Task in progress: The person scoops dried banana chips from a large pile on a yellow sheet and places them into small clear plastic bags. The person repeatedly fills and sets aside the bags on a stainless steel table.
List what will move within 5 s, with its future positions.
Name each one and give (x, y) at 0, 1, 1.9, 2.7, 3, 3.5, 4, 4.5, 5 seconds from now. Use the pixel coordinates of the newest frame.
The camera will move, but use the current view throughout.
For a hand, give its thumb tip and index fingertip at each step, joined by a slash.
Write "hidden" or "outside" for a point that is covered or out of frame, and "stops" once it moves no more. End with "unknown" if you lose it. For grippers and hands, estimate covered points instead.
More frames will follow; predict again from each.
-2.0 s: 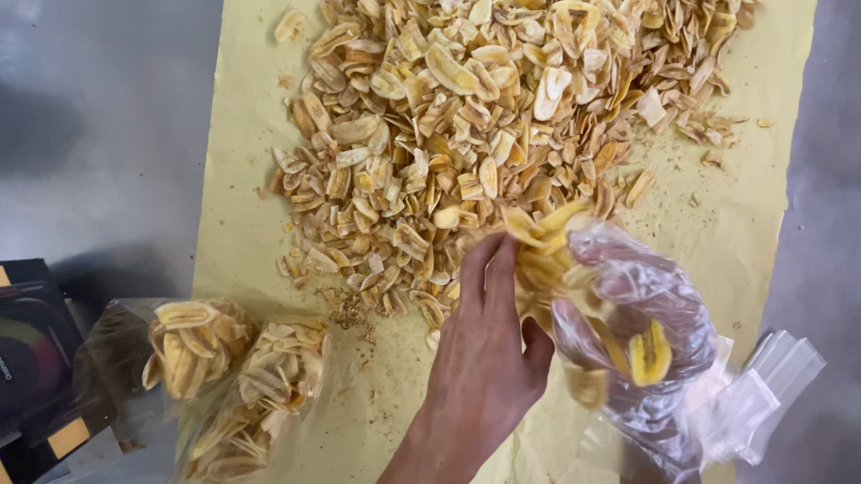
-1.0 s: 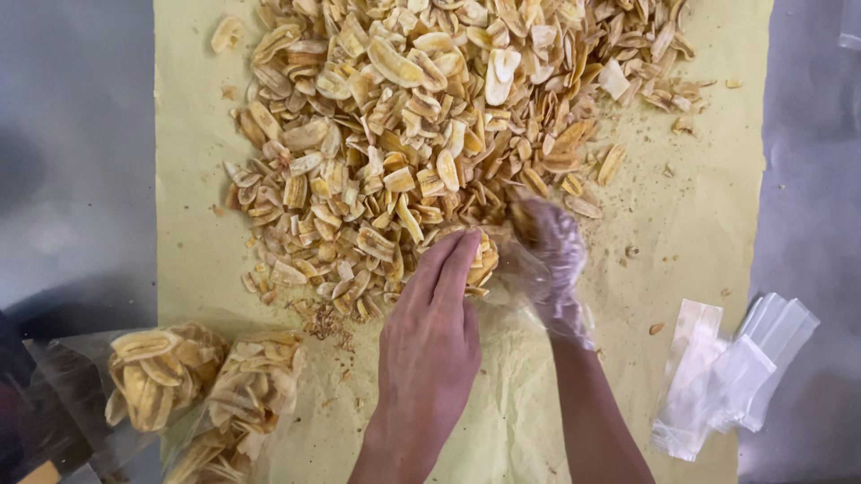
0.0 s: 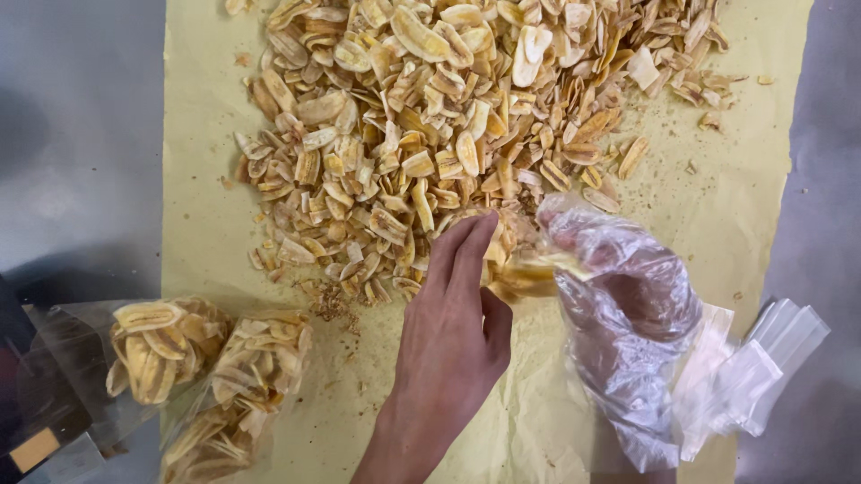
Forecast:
clear plastic bag: (495, 255) outside outside outside stops
clear plastic bag: hidden hidden hidden hidden hidden (667, 389) (715, 438) (729, 442) (725, 446)
left hand: (487, 300)/(480, 219) outside/(532, 482) outside/(545, 475) outside outside outside/(618, 465) (728, 461)/(701, 439) (746, 463)/(712, 450) (740, 475)/(709, 464)
right hand: (569, 277)/(592, 255) outside outside (667, 436)/(702, 403) (615, 376)/(672, 379) (674, 423)/(697, 404) (728, 480)/(731, 467) (708, 467)/(719, 454) (751, 481)/(763, 452)

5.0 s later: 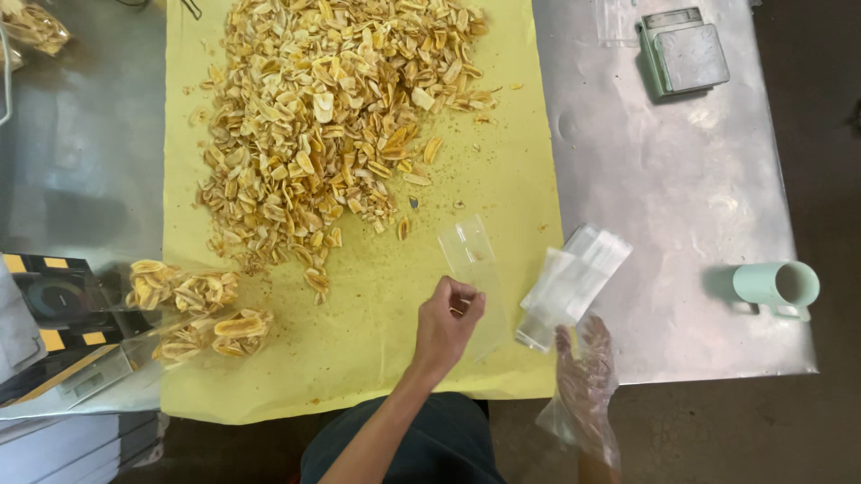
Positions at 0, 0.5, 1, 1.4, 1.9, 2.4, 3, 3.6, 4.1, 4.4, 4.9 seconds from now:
clear plastic bag: (474, 280) (523, 401) (520, 411) (524, 410) (503, 364) (506, 369) (505, 336) (504, 272) (468, 316) (377, 322) (364, 329)
left hand: (485, 296)/(473, 297) (483, 337)/(486, 329) (494, 350)/(505, 353) (508, 379)/(507, 377) (498, 321)/(476, 308) (488, 348)/(485, 341) (486, 339)/(487, 291) (531, 376)/(519, 376) (439, 314)/(434, 305) (358, 318)/(360, 319) (382, 318)/(380, 306)
right hand: (556, 330)/(584, 316) (555, 326)/(544, 334) (530, 348)/(521, 354) (527, 353)/(525, 374) (530, 354)/(550, 333) (520, 354)/(513, 341) (499, 351)/(492, 330) (528, 286)/(522, 260) (453, 306)/(447, 277) (409, 274)/(418, 255) (284, 68)/(299, 28)

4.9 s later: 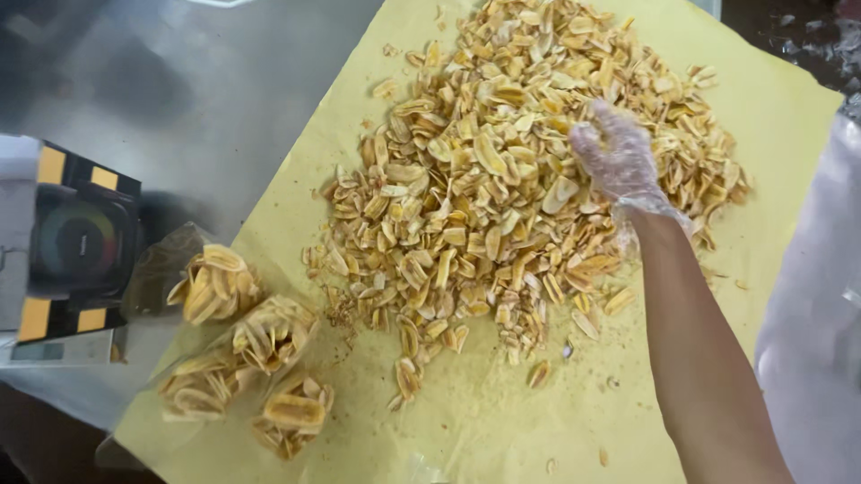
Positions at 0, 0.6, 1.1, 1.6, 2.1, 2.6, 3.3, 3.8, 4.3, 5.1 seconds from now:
clear plastic bag: (430, 471) (497, 420) (559, 378) (601, 380) (607, 392) (609, 395) (616, 387) (588, 398) (560, 395) (580, 396)
handful of banana chips: hidden (565, 196) (552, 245) (793, 314) (709, 391) (641, 393) hidden hidden hidden hidden
handful of banana chips: hidden hidden hidden hidden hidden hidden hidden hidden (537, 317) (677, 405)
left hand: (457, 468)/(464, 456) (475, 451)/(493, 438) (528, 373)/(556, 336) (578, 386)/(582, 311) (595, 411)/(619, 340) (580, 413)/(601, 322) (589, 414)/(602, 343) (554, 455)/(572, 383) (547, 452)/(550, 372) (578, 432)/(563, 350)
right hand: (555, 149)/(590, 106) (554, 230)/(575, 167) (560, 269)/(561, 219) (746, 315)/(764, 273) (673, 390)/(731, 353) (623, 406)/(680, 365) (616, 398)/(627, 376) (677, 393)/(651, 384) (521, 335)/(552, 288) (637, 392)/(714, 403)

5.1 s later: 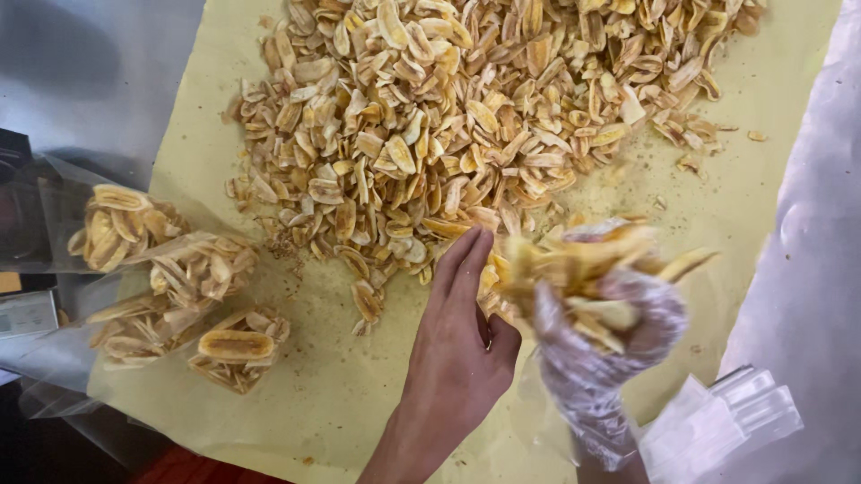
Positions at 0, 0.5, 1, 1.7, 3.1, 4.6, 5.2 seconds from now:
clear plastic bag: (500, 285) (480, 290) (471, 303) (510, 312) (399, 418) (191, 389) (191, 389)
handful of banana chips: hidden hidden (486, 232) (574, 321) hidden hidden hidden
single banana chip: hidden hidden hidden hidden hidden (447, 413) (550, 372)
left hand: (499, 324)/(480, 236) (461, 337)/(444, 242) (455, 360)/(441, 264) (507, 352)/(483, 264) outside/(347, 454) (444, 424)/(416, 383) (485, 428)/(477, 389)
right hand: (551, 269)/(627, 265) (548, 313)/(618, 262) (487, 254)/(496, 223) (599, 325)/(623, 303) (528, 432)/(547, 431) (618, 441)/(674, 448) (660, 478)/(696, 477)

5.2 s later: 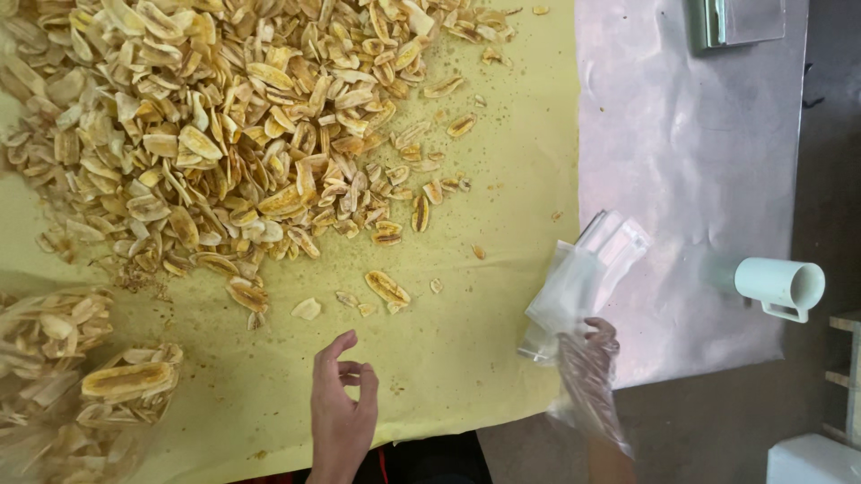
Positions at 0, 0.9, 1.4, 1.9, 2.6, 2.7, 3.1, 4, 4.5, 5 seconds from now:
clear plastic bag: (565, 293) (477, 354) (529, 380) (488, 427) (495, 405) (497, 411) (472, 399) (448, 360) (455, 341) (484, 342)
left hand: (368, 368)/(351, 337) (461, 359)/(450, 342) (502, 420)/(486, 370) (457, 385)/(470, 380) (470, 405)/(470, 398) (477, 414)/(474, 411) (448, 355)/(422, 343) (442, 394)/(448, 345) (478, 426)/(487, 437) (509, 454)/(505, 476)
right hand: (561, 334)/(592, 319) (571, 340)/(589, 331) (519, 364)/(504, 354) (502, 373)/(492, 372) (502, 396)/(498, 389) (503, 388)/(501, 385) (476, 406)/(501, 369) (464, 408)/(469, 373) (475, 396)/(476, 332) (502, 304)/(503, 280)

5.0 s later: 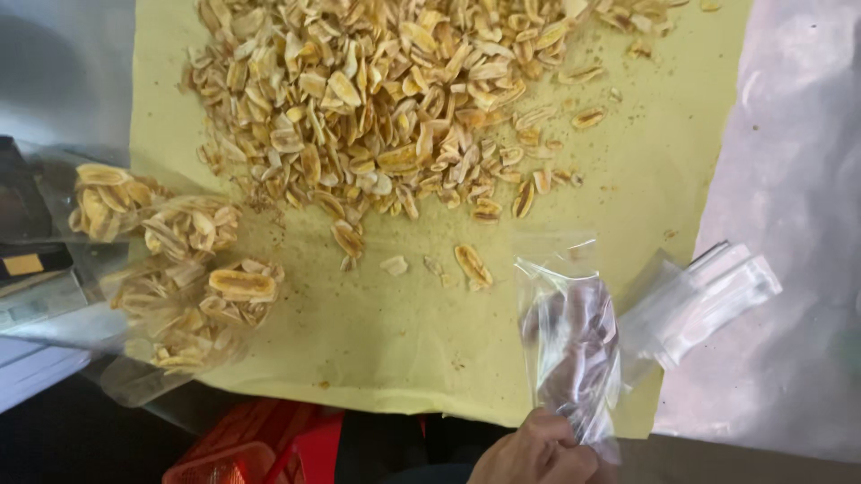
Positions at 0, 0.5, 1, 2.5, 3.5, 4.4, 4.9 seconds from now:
clear plastic bag: (568, 329) (497, 302) (342, 265) (335, 150) (390, 144) (386, 130) (298, 110)
handful of banana chips: hidden hidden hidden (423, 94) (481, 114) hidden hidden
left hand: (573, 442)/(565, 460) (457, 322)/(454, 323) (350, 325)/(357, 301) (315, 183)/(312, 117) (389, 171)/(390, 102) (373, 159)/(373, 88) (297, 182)/(295, 95)
right hand: (593, 299)/(596, 277) (483, 353)/(480, 336) (405, 215)/(468, 138) (425, 84)/(439, 72) (484, 103)/(491, 69) (368, 175)/(364, 127) (407, 233)/(437, 182)

